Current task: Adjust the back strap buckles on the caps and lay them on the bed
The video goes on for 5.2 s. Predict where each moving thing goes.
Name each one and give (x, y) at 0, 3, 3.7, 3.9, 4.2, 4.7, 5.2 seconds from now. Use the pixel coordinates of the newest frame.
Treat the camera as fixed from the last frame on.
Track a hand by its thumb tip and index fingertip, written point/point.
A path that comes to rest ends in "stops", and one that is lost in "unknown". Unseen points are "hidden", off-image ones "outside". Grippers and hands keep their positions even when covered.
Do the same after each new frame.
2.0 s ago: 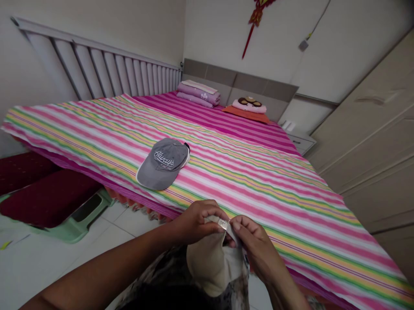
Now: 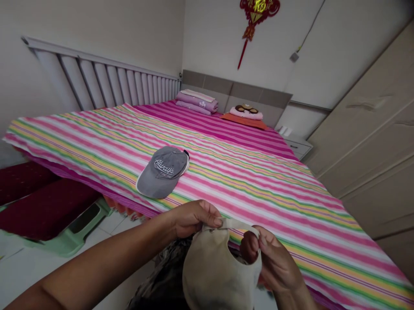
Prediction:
beige baseball cap: (220, 270) (231, 231) (239, 239) (241, 238) (242, 234) (268, 220) (303, 166)
left hand: (223, 223)/(221, 227) (197, 201)/(216, 205) (207, 195)/(227, 200) (212, 196)/(230, 202) (215, 192)/(233, 195) (233, 189)/(247, 191) (218, 218)/(227, 225)
right hand: (259, 236)/(255, 248) (255, 233)/(241, 230) (274, 228)/(259, 222) (281, 225)/(269, 219) (278, 242)/(260, 237) (288, 260)/(286, 256) (304, 190)/(307, 193)

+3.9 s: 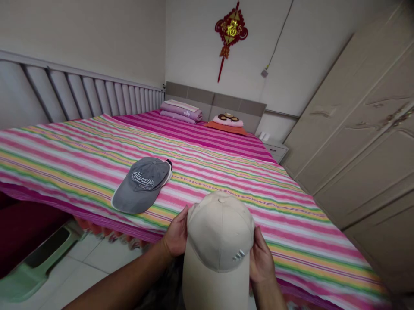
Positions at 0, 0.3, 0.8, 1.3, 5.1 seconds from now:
beige baseball cap: (219, 245) (220, 241) (244, 223) (275, 168) (251, 191)
gray Always baseball cap: (142, 183) (142, 183) (142, 183) (142, 183) (188, 234)
left hand: (191, 206)/(208, 210) (194, 201)/(211, 202) (213, 196)/(225, 197) (201, 228)/(210, 234) (158, 270)/(174, 248)
right hand: (255, 227)/(245, 222) (255, 244)/(239, 241) (264, 261)/(264, 257) (277, 191)/(280, 193) (214, 207)/(205, 209)

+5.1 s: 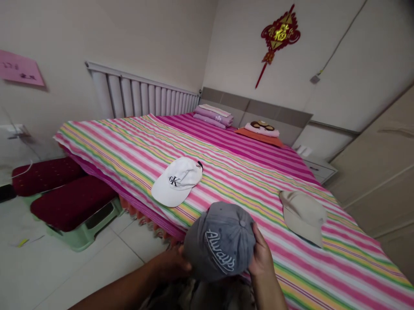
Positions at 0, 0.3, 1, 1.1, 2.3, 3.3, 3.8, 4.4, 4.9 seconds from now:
gray Always baseball cap: (220, 242) (225, 266) (229, 283) (226, 284) (220, 300) (222, 297) (231, 295) (237, 292) (238, 293)
left hand: (190, 269)/(204, 252) (201, 234)/(211, 238) (217, 229)/(221, 224) (220, 231)/(224, 228) (237, 255)/(238, 248) (238, 244)/(237, 241) (252, 243)/(249, 237) (255, 242)/(253, 238) (254, 248)/(248, 236)
right hand: (254, 222)/(241, 221) (247, 256)/(239, 232) (276, 274)/(265, 259) (280, 271)/(266, 260) (246, 255)/(246, 266) (245, 252)/(243, 258) (255, 244)/(252, 247) (262, 246)/(269, 248) (256, 247)/(259, 242)

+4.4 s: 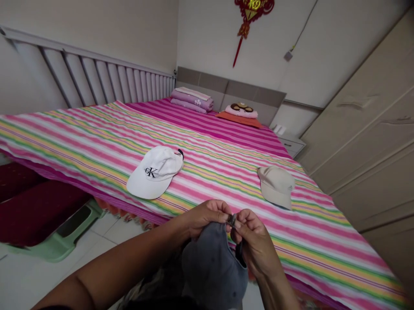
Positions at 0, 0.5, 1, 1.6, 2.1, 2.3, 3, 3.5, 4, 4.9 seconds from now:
gray Always baseball cap: (214, 265) (215, 265) (217, 263) (217, 269) (217, 268) (220, 270) (212, 277) (208, 266) (207, 265) (212, 273)
left hand: (229, 218)/(229, 215) (229, 224)/(224, 214) (230, 218)/(223, 222) (219, 221)/(222, 225) (221, 221)/(217, 222) (225, 223)/(228, 220) (225, 235)/(226, 234) (218, 227)/(219, 228) (219, 225)/(219, 224) (226, 230)/(229, 231)
right hand: (235, 220)/(242, 220) (231, 222)/(234, 218) (228, 227)/(228, 221) (232, 233)/(234, 228) (226, 227)/(228, 230) (235, 222)/(237, 226) (236, 220)/(235, 226) (227, 222)/(230, 228) (222, 222)/(229, 225) (225, 225)/(234, 230)

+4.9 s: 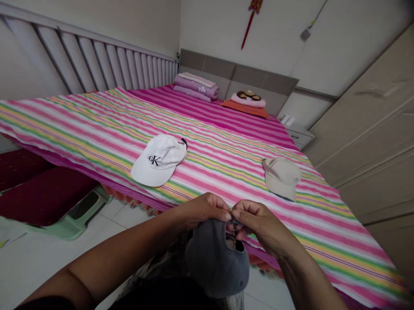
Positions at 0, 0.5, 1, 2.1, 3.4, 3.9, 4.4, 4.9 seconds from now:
gray Always baseball cap: (217, 257) (217, 259) (217, 259) (217, 256) (213, 255) (212, 242) (218, 247) (209, 236)
left hand: (232, 218)/(234, 219) (231, 218)/(234, 218) (231, 218)/(233, 218) (226, 213)/(223, 214) (211, 195)/(214, 196) (220, 189)/(220, 197) (207, 196)/(216, 210) (197, 183)/(199, 191)
right hand: (231, 213)/(239, 218) (232, 215)/(239, 218) (231, 215)/(238, 219) (225, 219)/(222, 208) (221, 220)/(219, 209) (235, 212)/(227, 224) (245, 199)/(241, 207) (253, 212)/(226, 212)

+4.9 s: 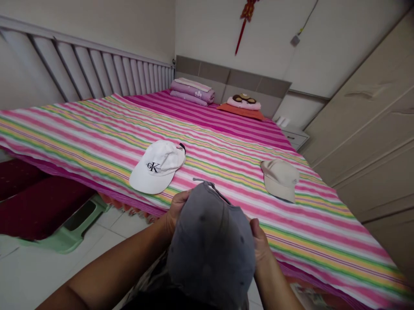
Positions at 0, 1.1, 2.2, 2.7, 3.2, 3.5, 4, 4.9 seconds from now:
gray Always baseball cap: (212, 245) (219, 196) (219, 191) (219, 193) (220, 192) (223, 186) (240, 163) (245, 164)
left hand: (197, 191)/(199, 198) (205, 174)/(212, 173) (227, 170)/(226, 169) (232, 163)/(229, 163) (230, 178)/(231, 173) (230, 165)/(233, 160) (246, 145)/(249, 144) (252, 150)/(255, 149)
right hand: (254, 218)/(227, 219) (234, 182)/(232, 180) (223, 212)/(221, 222) (223, 211)/(221, 216) (223, 211)/(222, 214) (226, 207)/(225, 210) (240, 179)/(242, 184) (245, 176)/(246, 180)

